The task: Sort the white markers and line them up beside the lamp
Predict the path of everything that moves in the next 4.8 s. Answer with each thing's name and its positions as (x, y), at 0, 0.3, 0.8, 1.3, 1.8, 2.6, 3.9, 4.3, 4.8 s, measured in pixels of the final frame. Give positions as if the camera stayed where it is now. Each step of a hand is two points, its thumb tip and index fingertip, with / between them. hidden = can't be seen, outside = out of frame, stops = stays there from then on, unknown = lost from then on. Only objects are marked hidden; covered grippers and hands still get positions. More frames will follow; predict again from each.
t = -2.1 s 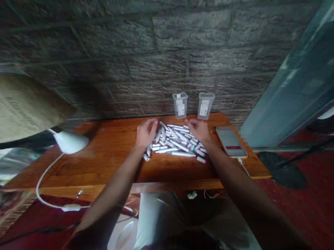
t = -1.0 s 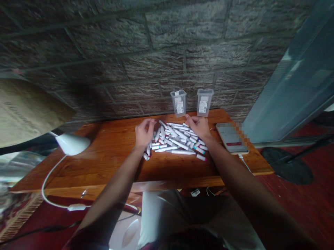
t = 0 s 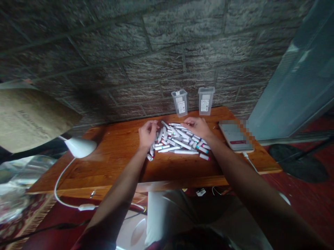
white marker: hidden (185, 133) (181, 122) (176, 123) (177, 119) (134, 124) (117, 145) (117, 145) hidden
white marker: hidden hidden hidden hidden hidden hidden (160, 134) (137, 127) (125, 145)
left hand: (156, 122)/(158, 123) (157, 123)/(159, 123) (159, 123)/(160, 125) (169, 129)/(171, 128) (168, 127)/(168, 124) (135, 117)/(137, 126) (162, 128)/(168, 139) (140, 132)/(141, 133) (128, 140)/(121, 141)
right hand: (182, 124)/(183, 127) (181, 135)/(181, 132) (182, 121)/(180, 121) (177, 126)/(175, 123) (177, 124)/(176, 123) (178, 126)/(175, 125) (170, 132)/(170, 132) (180, 123)/(180, 124) (183, 121)/(184, 123)

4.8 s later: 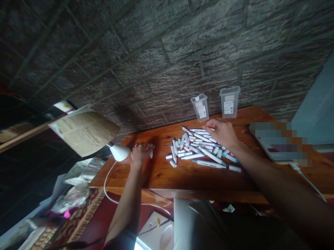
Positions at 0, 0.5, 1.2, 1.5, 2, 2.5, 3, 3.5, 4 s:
white marker: hidden hidden (146, 146) (139, 148) (140, 149) (140, 148) (138, 150) (137, 151) (136, 152)
white marker: (151, 151) (150, 147) (148, 146) (141, 148) (141, 148) (142, 148) (142, 147) (142, 147) (138, 152)
white marker: hidden hidden hidden hidden hidden (200, 136) (201, 135) (201, 127) (192, 122)
left hand: (153, 147)/(148, 147) (152, 146)/(149, 146) (148, 147)/(145, 148) (141, 148)/(139, 149) (142, 148)/(138, 147) (141, 151)/(140, 147) (145, 146)/(142, 143) (146, 144)/(144, 142) (188, 126)/(189, 128)
right hand: (205, 127)/(206, 128) (205, 127)/(206, 128) (203, 127)/(206, 130) (204, 128)/(207, 130) (201, 133)/(202, 134) (205, 140)/(204, 138) (205, 136)/(203, 134) (207, 123)/(208, 121) (201, 127)/(204, 124)

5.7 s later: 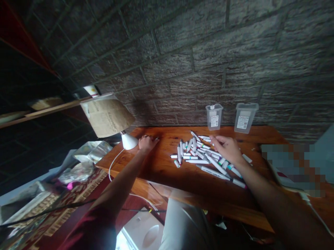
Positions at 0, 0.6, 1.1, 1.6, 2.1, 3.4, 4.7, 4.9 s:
white marker: (155, 140) (148, 145) (148, 142) (147, 139) (146, 144) stops
white marker: (180, 155) (180, 155) (180, 155) (180, 155) (180, 155) (175, 144) (167, 137) (167, 138)
left hand: (158, 140)/(154, 141) (150, 142)/(149, 140) unknown

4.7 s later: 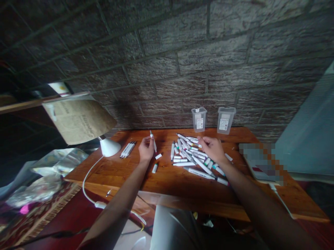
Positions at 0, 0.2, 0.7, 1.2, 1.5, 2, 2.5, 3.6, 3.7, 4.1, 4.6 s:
white marker: (153, 142) (154, 143) (159, 144) (160, 148) (161, 148) (161, 151) hidden (162, 143) (162, 143) (164, 147) (167, 154)
left hand: (153, 138)/(152, 137) (153, 137)/(153, 138) (161, 143)/(158, 145) (160, 143)/(159, 145) (164, 146)/(161, 147) (163, 147)/(163, 148) (168, 148)/(167, 151) (163, 142)/(164, 144) (164, 142)/(164, 144) (168, 146)/(165, 145) (170, 149)/(168, 148)

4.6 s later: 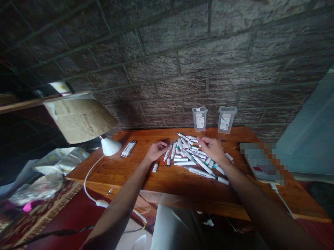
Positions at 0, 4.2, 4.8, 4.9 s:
white marker: (168, 153) (135, 146) stops
left hand: (171, 148)/(168, 148) (141, 149)/(139, 144) (139, 149)/(136, 145) (138, 148)/(136, 145)

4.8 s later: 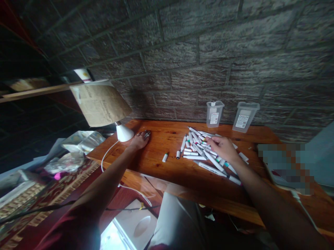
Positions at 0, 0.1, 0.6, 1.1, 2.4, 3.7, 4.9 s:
left hand: (149, 138)/(147, 134) (149, 137)/(147, 134) (149, 137)/(146, 132) (172, 127)/(171, 124) (185, 142)/(185, 129) (179, 129)/(177, 128) (179, 129)/(177, 131)

